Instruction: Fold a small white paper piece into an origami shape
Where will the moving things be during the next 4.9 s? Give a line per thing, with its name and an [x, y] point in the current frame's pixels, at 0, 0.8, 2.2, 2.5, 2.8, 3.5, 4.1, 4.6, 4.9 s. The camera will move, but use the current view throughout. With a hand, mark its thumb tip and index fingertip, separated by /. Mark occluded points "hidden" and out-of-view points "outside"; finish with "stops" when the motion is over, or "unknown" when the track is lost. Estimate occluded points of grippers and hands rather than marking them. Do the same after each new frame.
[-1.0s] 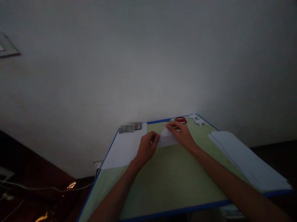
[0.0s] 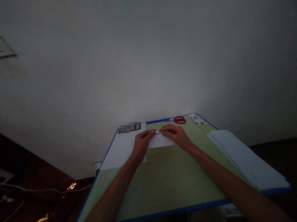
small folded white paper: [160, 140] [160, 140] [162, 141] [161, 144] [161, 149] [164, 147] stops
left hand: [155, 131]/[157, 131] [157, 133]/[156, 130] [157, 134]/[155, 136] [157, 134]/[154, 137] [157, 134]/[154, 138] [160, 137]/[159, 142] [161, 138]/[159, 142] [163, 140]/[161, 144] [161, 137]/[159, 143]
right hand: [162, 133]/[160, 132] [162, 132]/[161, 132] [161, 132]/[160, 131] [160, 133]/[158, 134] [158, 134]/[160, 139] [161, 132]/[166, 137] stops

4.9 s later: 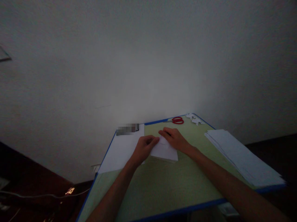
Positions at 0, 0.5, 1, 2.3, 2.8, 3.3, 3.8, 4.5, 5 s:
small folded white paper: [164, 150] [163, 144] [160, 147] [161, 148] [160, 149] [158, 145] [165, 145] [161, 135] [163, 140]
left hand: [160, 139]/[159, 145] [157, 136]/[156, 142] [156, 136]/[155, 141] [156, 136]/[155, 141] [157, 137]/[155, 141] [152, 135]/[150, 138] [160, 140]/[158, 142] [154, 134]/[151, 137] [158, 141]/[154, 139]
right hand: [159, 132]/[166, 138] [160, 132]/[162, 136] [157, 137]/[154, 133] [159, 136]/[159, 137] [158, 137]/[158, 138] [163, 135]/[164, 137] [163, 131]/[162, 132] [164, 129]/[162, 124] [163, 134]/[164, 133]

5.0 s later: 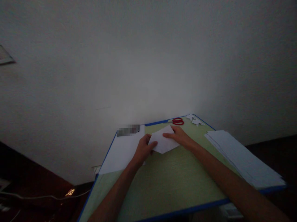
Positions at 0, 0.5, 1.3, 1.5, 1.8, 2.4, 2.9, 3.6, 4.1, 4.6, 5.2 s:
small folded white paper: [163, 141] [162, 142] [157, 140] [157, 138] [157, 137] [154, 134] [155, 133] [152, 137] [153, 141] stops
left hand: [159, 142]/[154, 140] [160, 144]/[156, 140] [158, 139]/[151, 128] [157, 138]/[152, 129] [156, 136]/[152, 130] [152, 133]/[149, 131] [154, 136]/[146, 134] [135, 132]/[149, 128] [148, 131]/[149, 129] [147, 131]/[148, 130] [150, 133]/[151, 130]
right hand: [163, 135]/[164, 134] [162, 134]/[161, 130] [163, 134]/[158, 128] [162, 133]/[159, 127] [161, 131]/[159, 130] [157, 136]/[166, 123] [160, 133]/[162, 126] [159, 133]/[160, 129] [156, 136]/[159, 135] [155, 138]/[157, 135] [157, 135]/[158, 134]

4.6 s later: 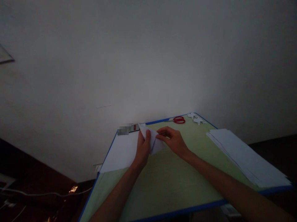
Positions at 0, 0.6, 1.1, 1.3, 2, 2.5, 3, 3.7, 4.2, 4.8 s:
left hand: [148, 130]/[149, 128] [151, 131]/[151, 129] [148, 130]/[137, 123] [150, 131]/[141, 123] [150, 133]/[145, 126] [154, 132]/[144, 124] [155, 132]/[149, 129] stops

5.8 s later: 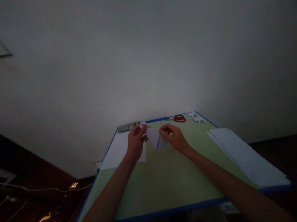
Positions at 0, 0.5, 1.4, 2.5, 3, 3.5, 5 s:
left hand: [146, 126]/[147, 126] [144, 125]/[146, 125] [141, 125]/[143, 125] [144, 126]/[148, 128] [143, 126]/[144, 127] [143, 127]/[143, 128] [152, 130]/[153, 136]

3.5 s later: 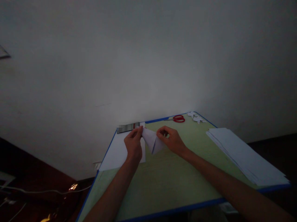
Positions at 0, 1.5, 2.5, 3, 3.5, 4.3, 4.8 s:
small folded white paper: [152, 139] [156, 135] [158, 130] [160, 128] stops
left hand: [143, 127]/[142, 128] [152, 130]/[153, 137] [160, 135]/[162, 141] [160, 135]/[160, 142] [160, 134]/[160, 140] [160, 136]/[158, 141] [153, 130]/[153, 136]
right hand: [158, 133]/[158, 135] [162, 129]/[161, 130] [165, 125]/[165, 126] [167, 123]/[167, 124] [168, 122]/[168, 123] [160, 128]/[162, 124] [160, 130]/[160, 129]

